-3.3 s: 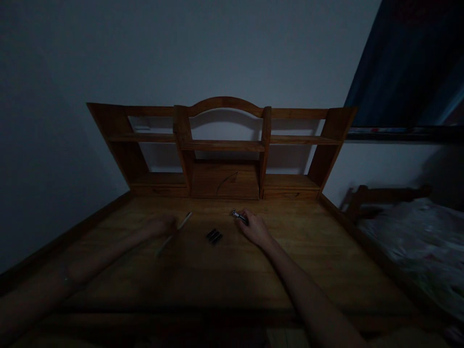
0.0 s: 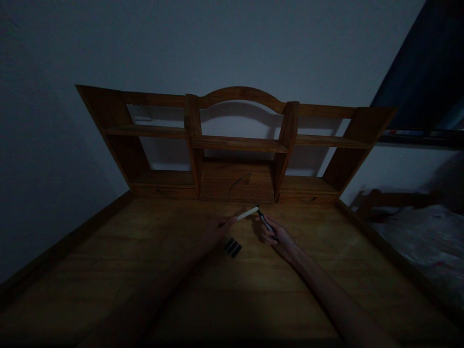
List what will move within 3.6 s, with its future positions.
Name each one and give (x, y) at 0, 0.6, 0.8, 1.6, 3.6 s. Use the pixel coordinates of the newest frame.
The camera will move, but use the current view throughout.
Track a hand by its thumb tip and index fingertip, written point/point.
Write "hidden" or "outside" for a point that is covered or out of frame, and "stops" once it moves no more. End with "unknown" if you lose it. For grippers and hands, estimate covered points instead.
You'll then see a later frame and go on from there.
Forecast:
white toothbrush: (239, 218) (244, 222) (238, 217) (241, 219) (228, 209)
left hand: (234, 219)/(231, 234) (236, 220)/(235, 232) (233, 217)/(233, 226) (236, 219)/(234, 232) (228, 212)/(231, 218)

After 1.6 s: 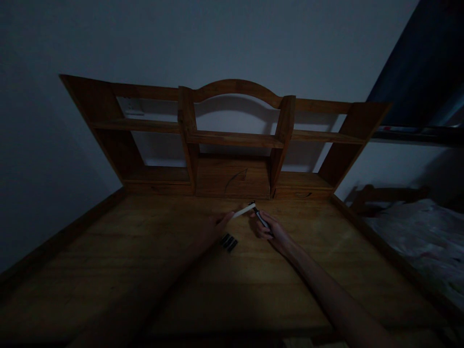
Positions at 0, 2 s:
white toothbrush: (236, 215) (224, 205)
left hand: (231, 215)/(230, 228) (223, 208)/(227, 214)

